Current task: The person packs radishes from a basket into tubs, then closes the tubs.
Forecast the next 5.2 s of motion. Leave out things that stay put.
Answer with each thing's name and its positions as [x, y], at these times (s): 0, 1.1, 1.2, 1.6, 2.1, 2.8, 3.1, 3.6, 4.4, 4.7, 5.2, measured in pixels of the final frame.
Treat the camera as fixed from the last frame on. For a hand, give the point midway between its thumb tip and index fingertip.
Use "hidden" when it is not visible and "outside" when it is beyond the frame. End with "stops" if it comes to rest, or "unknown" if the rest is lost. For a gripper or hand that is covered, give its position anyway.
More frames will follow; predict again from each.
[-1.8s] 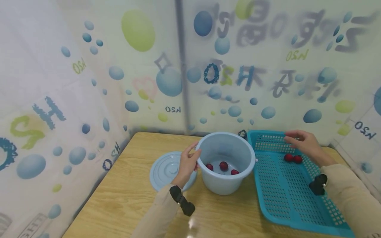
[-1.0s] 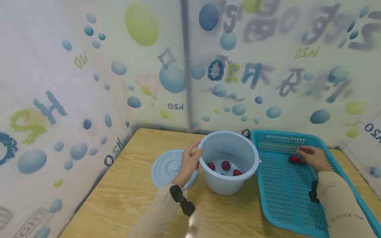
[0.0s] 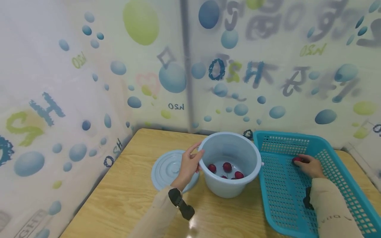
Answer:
red radish: [296, 161] [296, 165] [296, 165] [297, 154] [289, 145] [273, 141] [260, 144] [243, 150] [224, 150] [219, 151] [216, 151]
right hand: [295, 159] [295, 164] [295, 164] [295, 152] [289, 143] [272, 138] [258, 142] [240, 148] [220, 148] [215, 149] [212, 149]

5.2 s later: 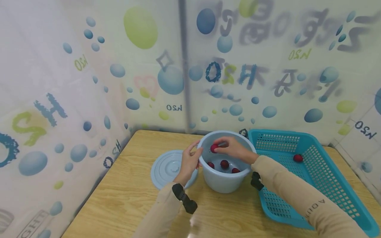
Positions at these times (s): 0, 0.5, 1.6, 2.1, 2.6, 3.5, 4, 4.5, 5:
red radish: [214, 149] [211, 151] [214, 159] [216, 162] [217, 163] hidden hidden hidden hidden
right hand: [211, 147] [208, 150] [210, 159] [212, 163] [213, 165] [211, 156] [216, 148] [234, 136] [261, 131]

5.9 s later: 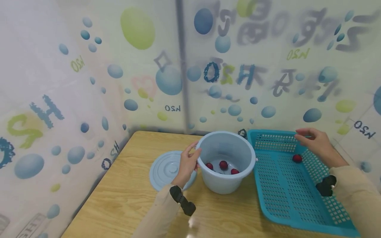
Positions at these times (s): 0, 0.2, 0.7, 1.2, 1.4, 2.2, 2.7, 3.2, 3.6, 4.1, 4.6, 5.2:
red radish: [297, 159] [297, 159] [297, 159] [297, 159] [295, 158] [296, 156] [294, 160] [293, 160] [292, 161] [293, 160] [291, 151] [281, 141]
right hand: [294, 134] [296, 138] [299, 147] [297, 154] [296, 155] [293, 155] [293, 159] [293, 160] [292, 161] [291, 161] [288, 149] [278, 139]

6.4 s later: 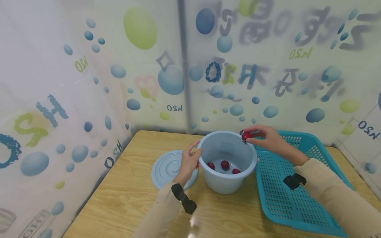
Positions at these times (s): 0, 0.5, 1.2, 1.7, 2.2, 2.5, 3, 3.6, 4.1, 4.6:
red radish: [246, 136] [223, 139] [211, 150] [209, 151] [209, 155] [212, 157] [214, 158] [213, 159] [216, 158] [216, 159]
right hand: [241, 135] [218, 138] [207, 149] [204, 152] [205, 155] [208, 158] [210, 161] [208, 159] [211, 161] [211, 162]

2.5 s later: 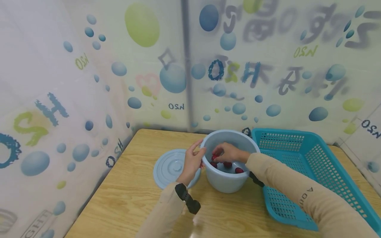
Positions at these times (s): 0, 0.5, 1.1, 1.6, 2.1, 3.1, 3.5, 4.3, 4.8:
left hand: [201, 144] [201, 144] [201, 144] [202, 144] [202, 144] [202, 143] [201, 144] [200, 142] [193, 142]
right hand: [210, 157] [212, 160] [211, 159] [214, 160] [214, 161] [219, 152] [222, 145] [236, 154] [227, 173]

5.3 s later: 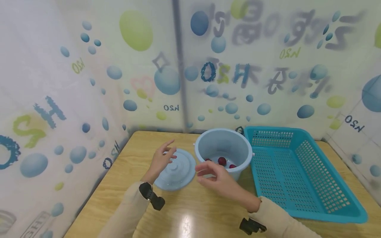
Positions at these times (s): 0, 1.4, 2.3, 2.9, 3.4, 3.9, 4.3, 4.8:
left hand: [172, 143] [156, 157] [152, 162] [149, 165] [149, 167] [147, 166] stops
right hand: [193, 173] [179, 155] [185, 157] [187, 161] [186, 161] [187, 161] [186, 161] [184, 163]

